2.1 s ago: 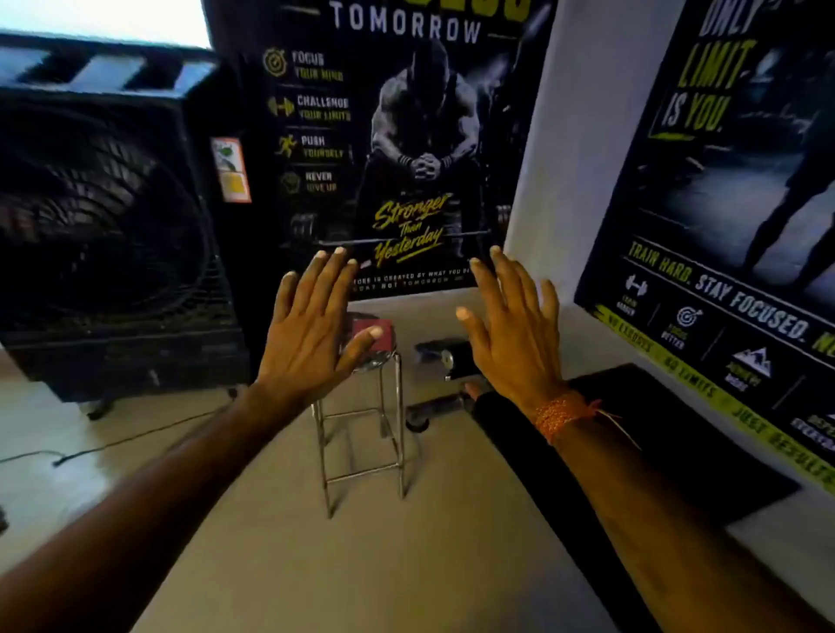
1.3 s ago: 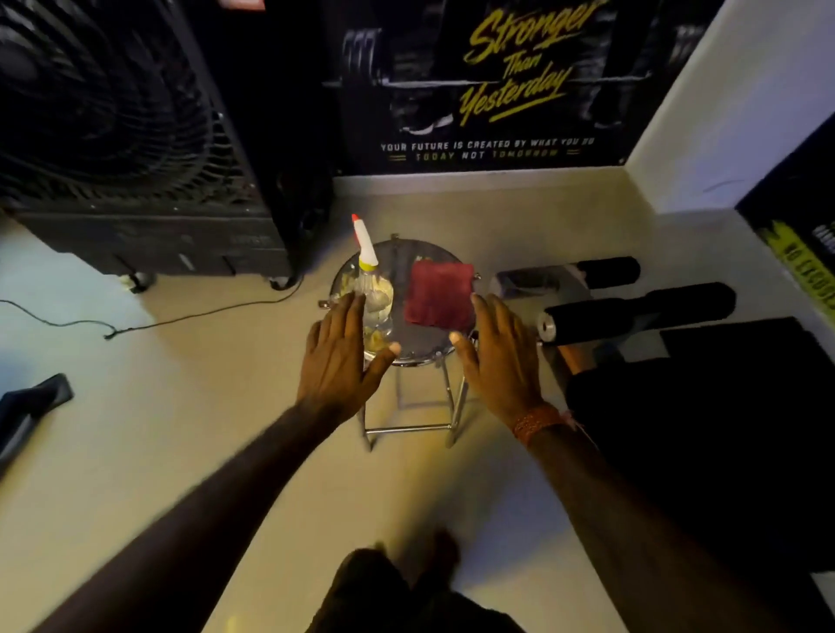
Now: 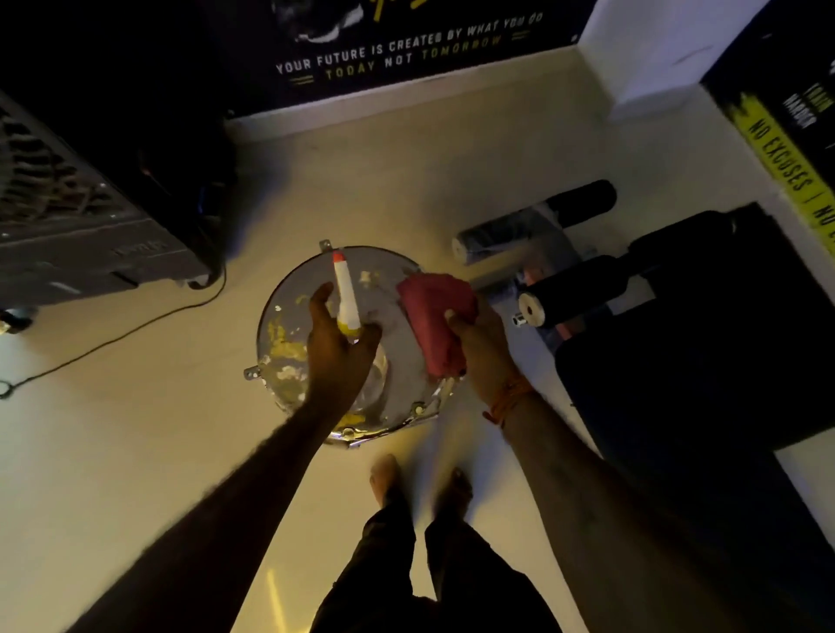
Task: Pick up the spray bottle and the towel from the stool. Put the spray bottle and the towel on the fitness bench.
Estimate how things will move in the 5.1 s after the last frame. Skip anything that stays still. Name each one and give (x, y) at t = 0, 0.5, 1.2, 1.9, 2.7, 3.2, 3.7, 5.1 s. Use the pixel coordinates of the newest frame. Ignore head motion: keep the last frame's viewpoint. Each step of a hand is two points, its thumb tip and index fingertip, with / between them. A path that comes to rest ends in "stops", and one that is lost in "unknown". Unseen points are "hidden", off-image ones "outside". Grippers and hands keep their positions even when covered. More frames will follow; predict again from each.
clear spray bottle with white and red trigger: (355, 337) (611, 384) (812, 525) (785, 544) (655, 436) (620, 420) (612, 455) (628, 542)
pinkish-red towel: (437, 321) (668, 414) (821, 589) (752, 557) (765, 556) stops
left hand: (374, 327)/(336, 289) (662, 388)/(645, 350) outside (820, 561)/(825, 538) (681, 431)/(683, 421) (641, 407)/(636, 414) (633, 442)/(629, 449) (653, 536)/(648, 544)
right hand: (447, 316)/(451, 294) (698, 411)/(725, 388) outside (760, 582)/(784, 567) (677, 430)/(699, 404) (641, 424)/(673, 388) (656, 458)/(679, 425) (674, 549)/(705, 522)

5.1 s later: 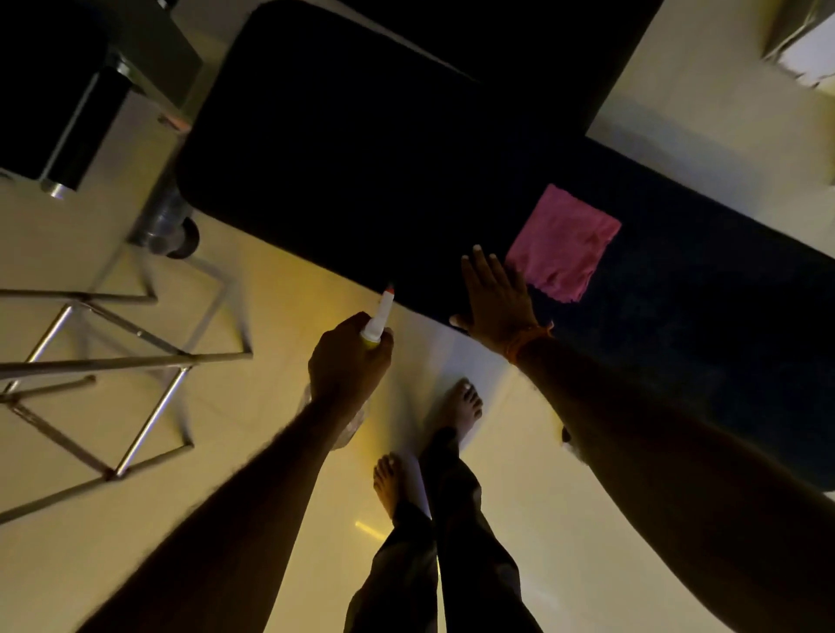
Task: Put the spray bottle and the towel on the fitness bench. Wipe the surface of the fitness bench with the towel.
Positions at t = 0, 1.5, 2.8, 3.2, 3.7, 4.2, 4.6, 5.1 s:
clear spray bottle with white and red trigger: (363, 359) (510, 197) (585, 230) stops
pinkish-red towel: (562, 243) (557, 252) (576, 302) (455, 241) (318, 79) (309, 55) (299, 48) (292, 16)
left hand: (385, 328)/(376, 345) (565, 160)/(551, 142) (551, 257)/(553, 289) (436, 216)/(429, 206) (278, 72)/(270, 43) (295, 127)/(245, 69) (301, 136)/(245, 69) (303, 135)/(244, 65)
right hand: (452, 314)/(470, 253) (571, 247)/(593, 262) (612, 292)/(608, 276) (489, 240)/(477, 213) (327, 81)/(329, 37) (262, 78)/(290, 29) (273, 67)/(267, 27) (264, 30)/outside

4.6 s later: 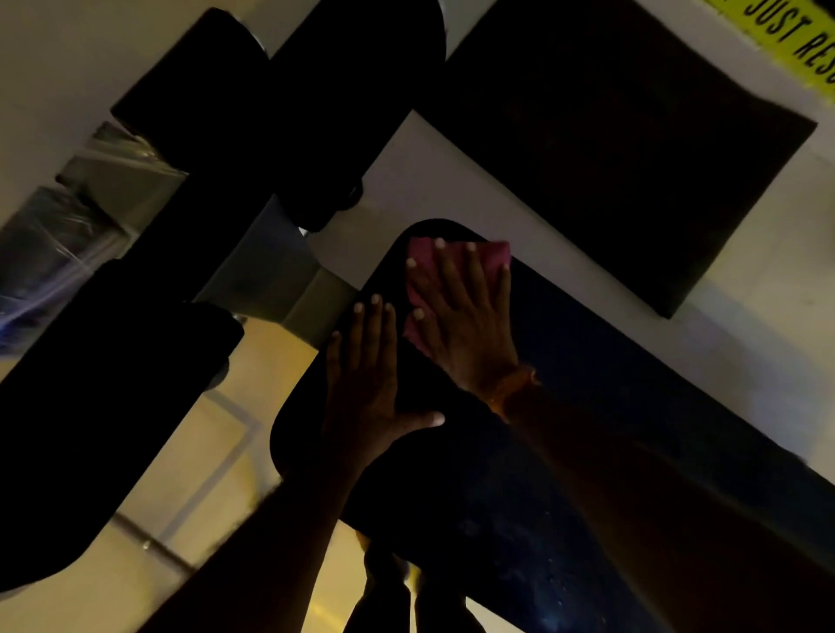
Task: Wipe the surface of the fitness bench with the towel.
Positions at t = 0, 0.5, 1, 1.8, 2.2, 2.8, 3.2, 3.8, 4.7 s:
pinkish-red towel: (455, 290) (453, 249) (443, 286) (432, 283) (419, 290) (525, 355) (540, 355) (619, 406) (654, 432)
left hand: (450, 417)/(385, 308) (451, 413)/(385, 305) (449, 411)/(381, 304) (449, 413)/(363, 330) (451, 413)/(365, 330) (476, 444)/(410, 354) (542, 483)/(457, 374) (598, 523)/(536, 404) (595, 523)/(539, 409)
right hand: (421, 311)/(423, 262) (421, 269)/(421, 224) (435, 311)/(417, 269) (412, 300)/(403, 255) (404, 322)/(391, 276) (497, 372)/(501, 325) (521, 378)/(518, 332) (598, 427)/(603, 379) (625, 454)/(639, 410)

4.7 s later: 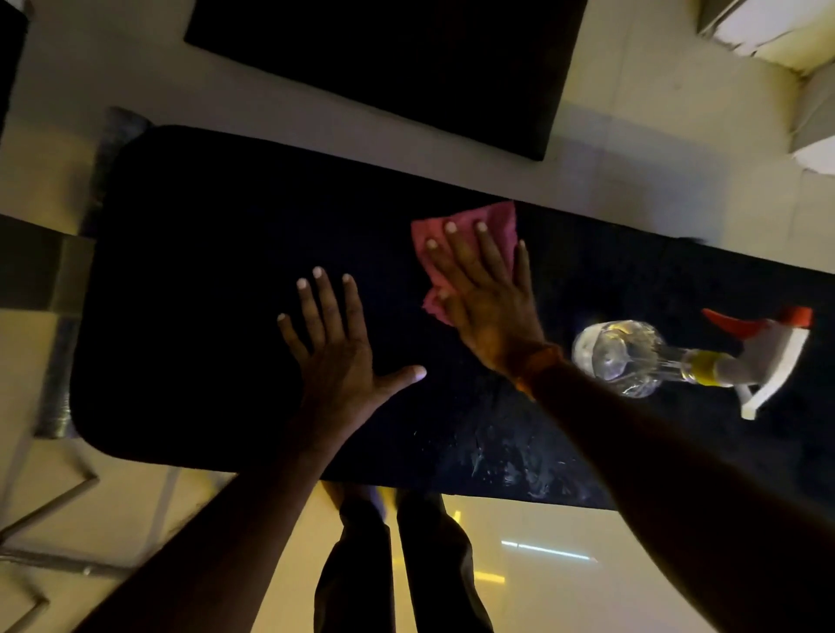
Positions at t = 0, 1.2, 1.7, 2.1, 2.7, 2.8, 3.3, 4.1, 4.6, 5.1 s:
pinkish-red towel: (465, 256) (532, 319) (457, 310) (338, 300) (250, 282) (258, 246) (193, 265) (148, 247) (112, 268) (177, 263)
left hand: (427, 364)/(346, 283) (448, 411)/(412, 301) (359, 419)/(313, 317) (299, 416)/(230, 317) (292, 408)/(190, 327) (292, 407)/(184, 332) (289, 402)/(176, 341) (292, 405)/(168, 338) (292, 404)/(144, 366) (212, 382)/(109, 391)
right hand: (447, 291)/(442, 241) (496, 331)/(523, 292) (428, 324)/(448, 279) (313, 334)/(315, 281) (244, 320)/(223, 271) (257, 279)/(232, 231) (206, 312)/(162, 274) (165, 295)/(118, 258) (128, 316)/(75, 282) (201, 311)/(150, 273)

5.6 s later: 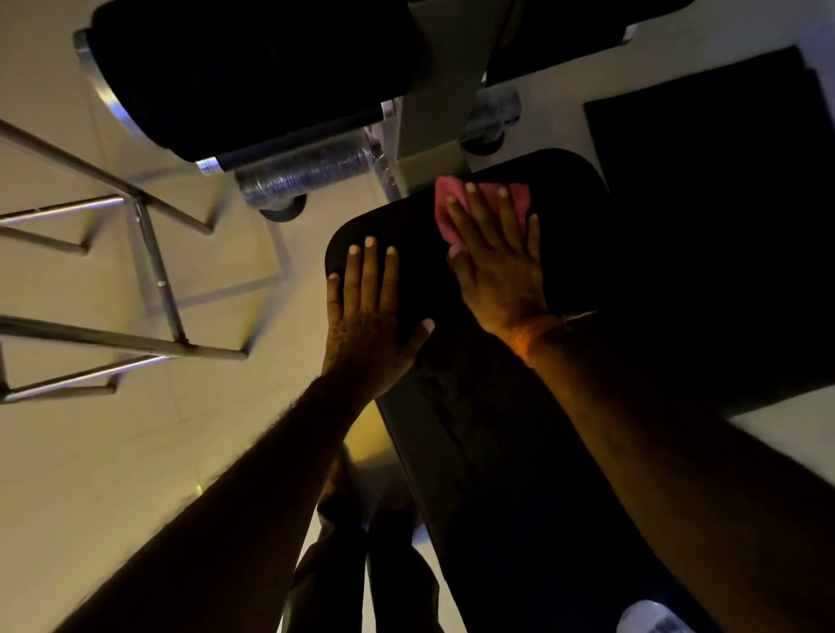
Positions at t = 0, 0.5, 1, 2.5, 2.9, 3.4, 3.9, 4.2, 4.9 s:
pinkish-red towel: (480, 217) (468, 310) (475, 313) (384, 265) (387, 287) (428, 339) (441, 398) (447, 400) (497, 399)
left hand: (427, 317)/(384, 251) (432, 304)/(403, 267) (467, 311)/(466, 273) (413, 267)/(411, 220) (415, 289)/(413, 241) (464, 364)/(475, 314) (462, 420)/(489, 381) (473, 428)/(502, 390) (523, 423)/(551, 385)
right hand: (461, 250)/(461, 200) (483, 290)/(528, 260) (497, 288)/(499, 250) (472, 319)/(491, 270) (474, 340)/(493, 293) (489, 399)/(511, 353) (512, 449)/(538, 404) (515, 477)/(546, 437) (516, 529)/(554, 496)

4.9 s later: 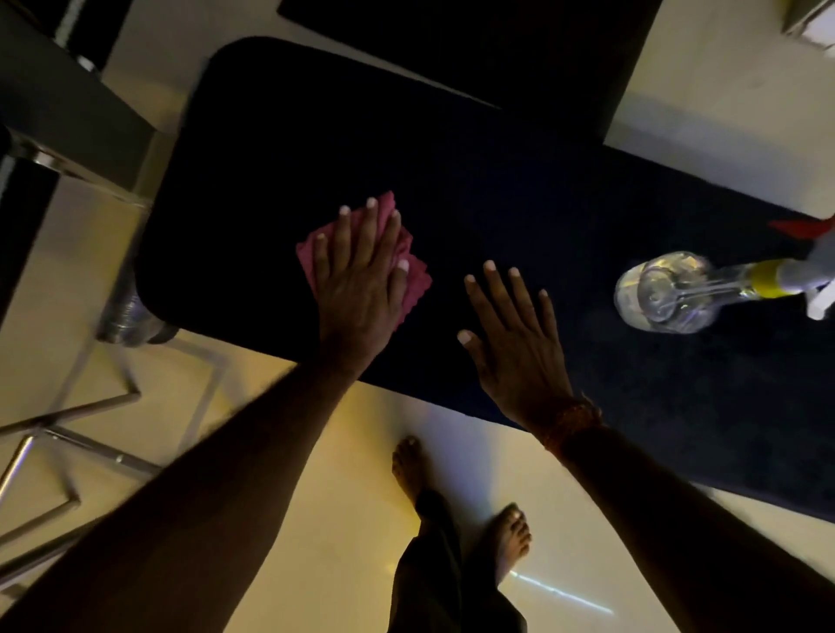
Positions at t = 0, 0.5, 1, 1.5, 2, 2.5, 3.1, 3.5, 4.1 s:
pinkish-red towel: (363, 262) (428, 303) (428, 324) (468, 365) (503, 369) (533, 358) (552, 306) (554, 288) (552, 287)
left hand: (397, 258)/(386, 211) (459, 310)/(466, 263) (454, 326)/(453, 280) (504, 370)/(495, 324) (535, 375)/(536, 327) (569, 369)/(574, 322) (581, 322)/(599, 278) (581, 306)/(597, 258) (571, 313)/(601, 274)
right hand: (468, 329)/(478, 280) (508, 339)/(521, 293) (522, 370)/(533, 319) (567, 405)/(568, 348) (578, 403)/(590, 353) (605, 400)/(619, 354) (605, 385)/(640, 349) (595, 371)/(636, 344) (582, 337)/(637, 341)

